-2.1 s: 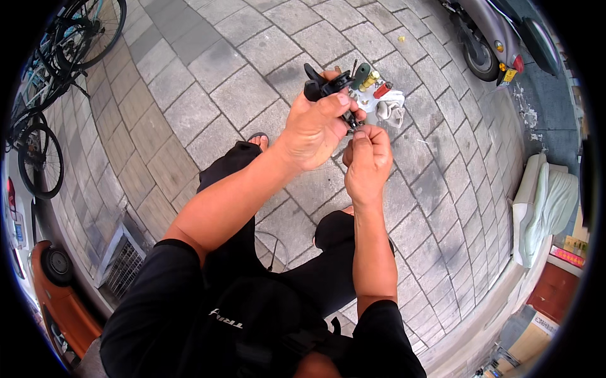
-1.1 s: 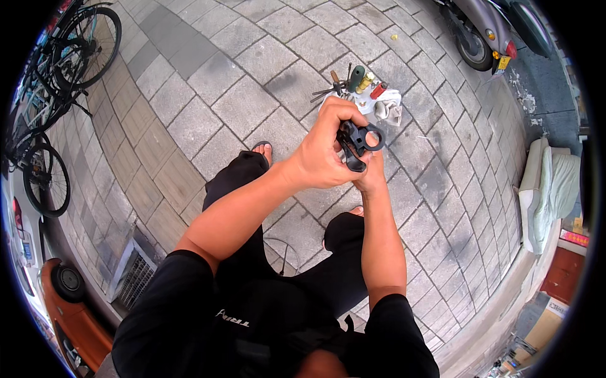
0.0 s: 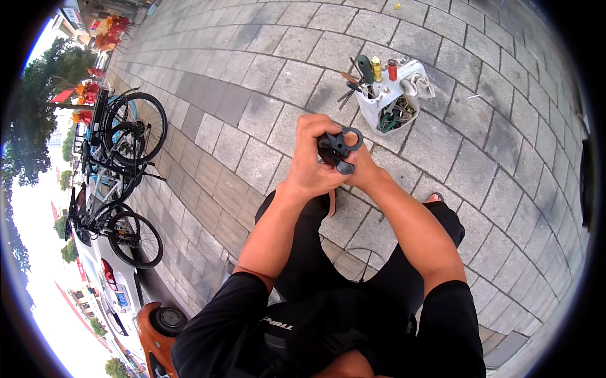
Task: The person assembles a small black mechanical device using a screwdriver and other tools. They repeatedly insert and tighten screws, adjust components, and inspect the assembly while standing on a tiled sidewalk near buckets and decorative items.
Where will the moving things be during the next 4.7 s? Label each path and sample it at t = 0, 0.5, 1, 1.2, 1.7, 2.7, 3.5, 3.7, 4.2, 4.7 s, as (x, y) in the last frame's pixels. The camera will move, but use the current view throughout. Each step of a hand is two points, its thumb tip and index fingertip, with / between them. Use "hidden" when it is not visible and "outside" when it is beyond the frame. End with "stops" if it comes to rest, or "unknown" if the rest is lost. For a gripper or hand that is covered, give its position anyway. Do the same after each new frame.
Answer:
right hand: (321, 162)/(321, 149) (324, 155)/(326, 145) (327, 158)/(328, 144) (329, 159)/(331, 146) (330, 156)/(331, 143) (334, 154)/(335, 140) (330, 164)/(329, 144) stops

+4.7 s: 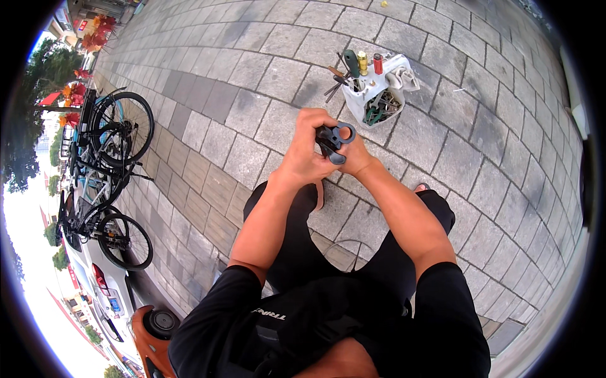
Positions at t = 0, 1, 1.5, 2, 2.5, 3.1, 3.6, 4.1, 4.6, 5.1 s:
black bicycle gear shifter: (333, 140) (336, 128) (325, 109) (335, 124) (338, 128) (341, 122) (343, 123) (344, 148) (375, 171) (372, 154)
left hand: (341, 145)/(332, 120) (342, 137)/(329, 115) (339, 125)/(306, 85) (347, 148)/(323, 100) (344, 143)/(327, 114) (337, 121)/(332, 121) (349, 139)/(342, 112) (356, 168)/(339, 146) (385, 189)/(382, 152) (391, 174)/(378, 137)
right hand: (317, 153)/(318, 137) (325, 134)/(322, 120) (339, 124)/(333, 114) (340, 130)/(327, 121) (339, 139)/(326, 126) (334, 131)/(328, 122) (345, 132)/(339, 124) (335, 169)/(332, 167) (368, 163)/(362, 153) (373, 153)/(360, 145)

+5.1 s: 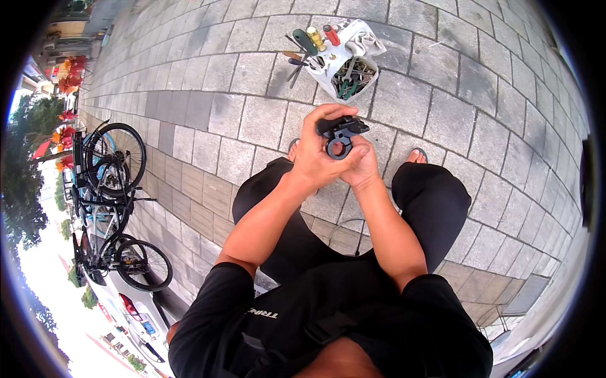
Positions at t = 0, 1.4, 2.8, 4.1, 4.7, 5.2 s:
left hand: (363, 150)/(337, 115) (353, 144)/(332, 116) stops
right hand: (346, 130)/(330, 125) (339, 134)/(326, 127) (333, 131)/(322, 132) (332, 132)/(322, 131) (331, 130)/(326, 130) (336, 127)/(333, 121)

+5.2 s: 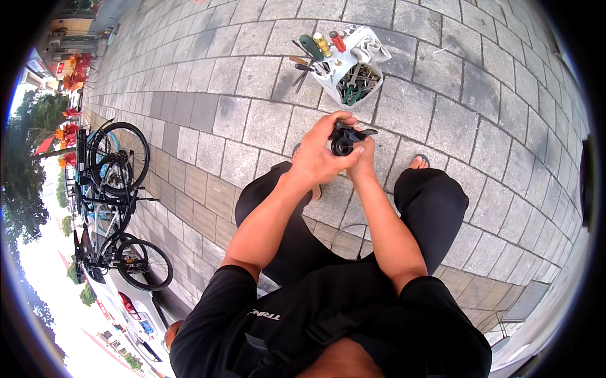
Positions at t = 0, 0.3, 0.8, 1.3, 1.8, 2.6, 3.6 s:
black bicycle gear shifter: (347, 138) (341, 137) (343, 139) (342, 143) (343, 144) (346, 140) (333, 158)
left hand: (360, 151)/(347, 115) (354, 151)/(343, 115) (361, 150)/(337, 115) (353, 146)/(338, 113) (356, 149)/(337, 113) (340, 139)/(343, 118) (333, 137)/(337, 142)
right hand: (341, 132)/(338, 126) (329, 143)/(334, 127) (335, 141)/(338, 126) (336, 140)/(343, 132) (333, 142)/(337, 131) (334, 144)/(341, 138) (334, 148)/(336, 141)

